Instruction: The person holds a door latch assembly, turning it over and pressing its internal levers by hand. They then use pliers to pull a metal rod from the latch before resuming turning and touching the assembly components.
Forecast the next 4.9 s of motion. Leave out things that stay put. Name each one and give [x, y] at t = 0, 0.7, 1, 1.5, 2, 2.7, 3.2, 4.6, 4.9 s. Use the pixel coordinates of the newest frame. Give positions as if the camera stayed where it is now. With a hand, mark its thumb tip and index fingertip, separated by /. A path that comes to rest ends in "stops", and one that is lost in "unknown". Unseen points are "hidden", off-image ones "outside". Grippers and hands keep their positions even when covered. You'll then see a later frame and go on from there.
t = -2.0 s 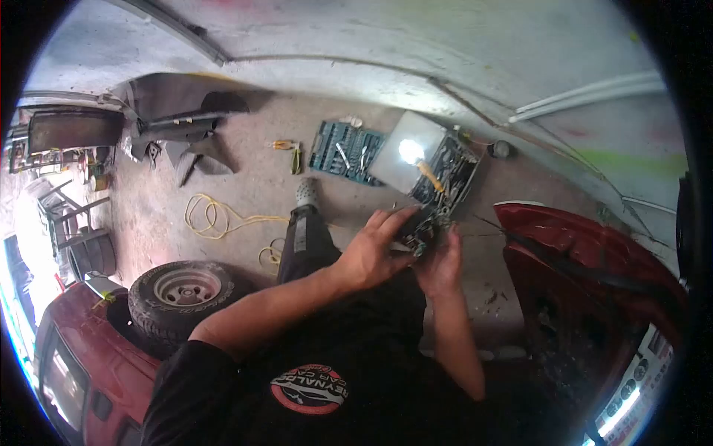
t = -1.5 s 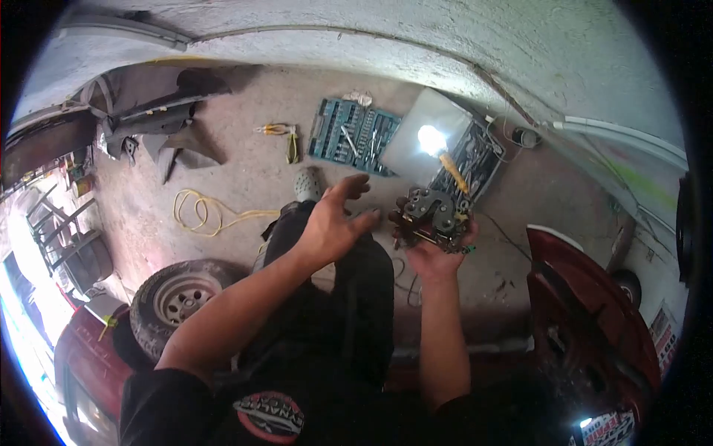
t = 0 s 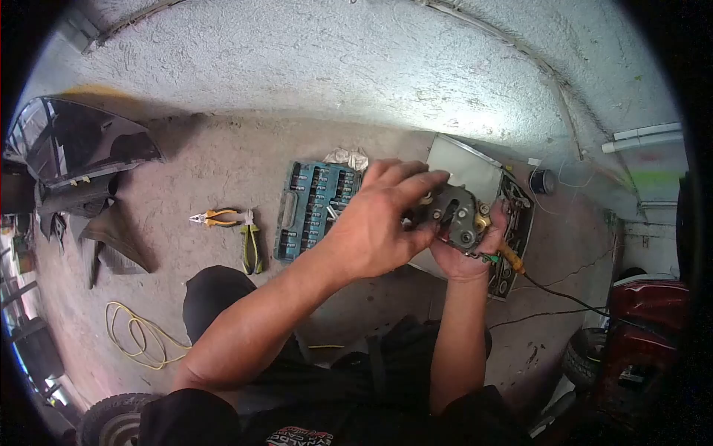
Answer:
metal door latch assembly: [457, 219] [441, 225] [452, 209] [466, 207] [475, 214] [460, 210] [458, 212] [458, 225] [454, 228]
left hand: [425, 225]/[437, 172] [424, 214]/[418, 194] [418, 172]/[394, 163] [446, 254]/[432, 180] [471, 256]/[439, 181] [470, 245]/[433, 186] [466, 262]/[430, 187] [436, 233]/[431, 202] [437, 229]/[425, 209]
right hand: [507, 203]/[460, 173] [476, 196]/[439, 191] [503, 205]/[439, 174] [515, 196]/[454, 171] [523, 213]/[470, 172] [513, 211]/[469, 176] [503, 215]/[466, 178] [506, 202]/[466, 184] [492, 200]/[461, 193]

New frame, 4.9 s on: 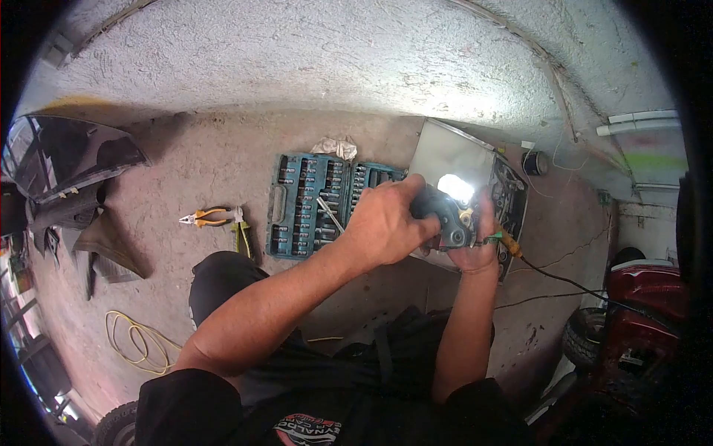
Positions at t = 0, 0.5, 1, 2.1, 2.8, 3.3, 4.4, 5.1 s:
metal door latch assembly: [448, 219] [463, 223] [466, 204] [453, 188] [460, 186] [422, 172] [434, 201] [461, 203]
left hand: [430, 221]/[417, 200] [432, 196]/[431, 196] [436, 216]/[441, 184] [436, 210]/[431, 172] [421, 184]/[438, 179] [423, 201]/[410, 169] [426, 193]/[422, 163] [435, 202]/[428, 165]
right hand: [487, 188]/[454, 182] [516, 189]/[449, 168] [506, 179]/[455, 176] [458, 184]/[480, 170] [478, 197]/[511, 178] [451, 187]/[435, 186] [471, 192]/[443, 182] [496, 202]/[479, 181]

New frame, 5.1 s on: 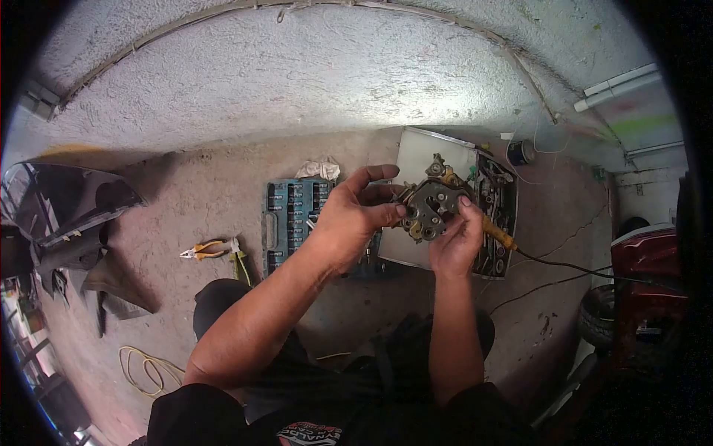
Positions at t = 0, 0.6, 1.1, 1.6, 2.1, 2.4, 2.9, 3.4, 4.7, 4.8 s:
metal door latch assembly: [432, 207] [442, 207] [443, 210] [445, 205] [439, 199] [432, 201] [416, 198] [428, 198] [436, 203] [433, 204]
left hand: [403, 210]/[395, 175] [412, 228]/[408, 201] [421, 234]/[418, 216] [425, 231]/[416, 225] [420, 221]/[415, 226] [415, 221]/[407, 227] [392, 199]/[398, 218] [395, 198]/[409, 210] [409, 216]/[407, 193] [412, 218]/[412, 198]
right hand: [469, 200]/[449, 182] [484, 201]/[463, 182] [486, 202]/[464, 181] [485, 198]/[465, 179] [474, 204]/[464, 180] [469, 206]/[451, 182] [444, 206]/[453, 179] [436, 221]/[458, 181] [416, 213]/[434, 196] [415, 216]/[435, 196]

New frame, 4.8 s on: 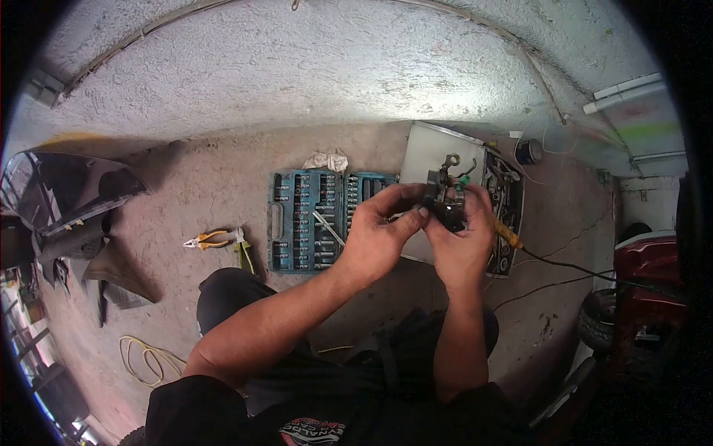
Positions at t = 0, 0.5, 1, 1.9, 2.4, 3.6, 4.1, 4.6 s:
left hand: [423, 212]/[424, 192] [421, 210]/[418, 198] [405, 182]/[428, 178] [394, 186]/[423, 179] [392, 202]/[416, 177] [408, 194]/[428, 181] [429, 204]/[418, 175] [444, 241]/[433, 194]
right hand: [426, 210]/[447, 190] [435, 222]/[445, 196] [445, 257]/[457, 233] [494, 215]/[497, 203] [494, 216]/[496, 201] [503, 211]/[500, 203] [466, 199]/[456, 180] [494, 196]/[455, 181]

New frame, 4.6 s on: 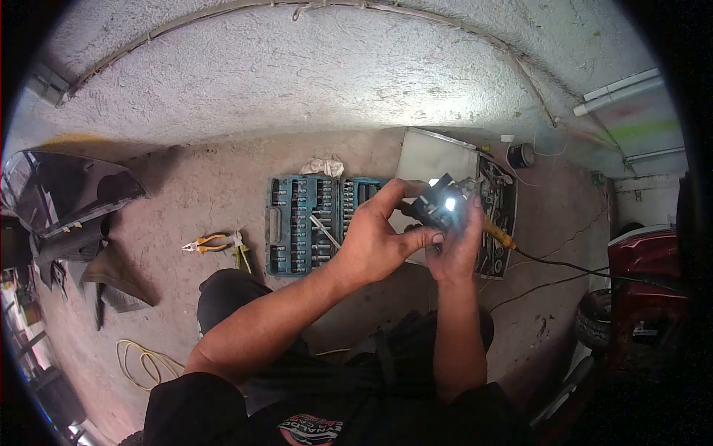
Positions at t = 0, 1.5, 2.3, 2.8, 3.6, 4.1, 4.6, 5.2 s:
metal door latch assembly: [443, 204] [436, 216] [432, 222] [435, 224] [441, 224] [436, 231] [434, 233] [429, 237]
left hand: [437, 238]/[425, 194] [425, 235]/[424, 199] [422, 255]/[434, 190] [419, 259]/[433, 188] [417, 247]/[426, 194] [409, 247]/[409, 207] [407, 243]/[407, 212] [405, 230]/[396, 217]
right hand: [484, 195]/[446, 182] [464, 199]/[428, 191] [471, 207]/[437, 187] [470, 201]/[432, 185] [488, 195]/[448, 181] [477, 208]/[446, 192] [464, 210]/[437, 194] [461, 203]/[425, 191]

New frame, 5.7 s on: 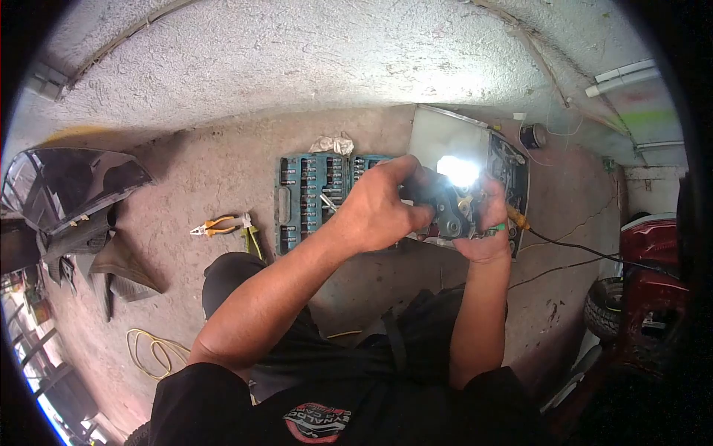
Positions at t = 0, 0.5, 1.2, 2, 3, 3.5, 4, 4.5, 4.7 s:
metal door latch assembly: [448, 209] [444, 204] [447, 202] [451, 200] [434, 169] [436, 173] [435, 174] [447, 175] [446, 174]
left hand: [426, 211]/[420, 187] [417, 191]/[421, 180] [424, 210]/[423, 173] [430, 189]/[421, 168] [423, 199]/[435, 146] [399, 189]/[433, 144] [426, 196]/[431, 154] [416, 172]/[419, 148] [414, 166]/[419, 143]
right hand: [490, 176]/[454, 162] [487, 168]/[431, 162] [489, 163]/[457, 157] [493, 160]/[434, 157] [492, 171]/[468, 149] [474, 171]/[469, 160] [469, 163]/[464, 157] [468, 176]/[480, 150] [457, 184]/[481, 145]

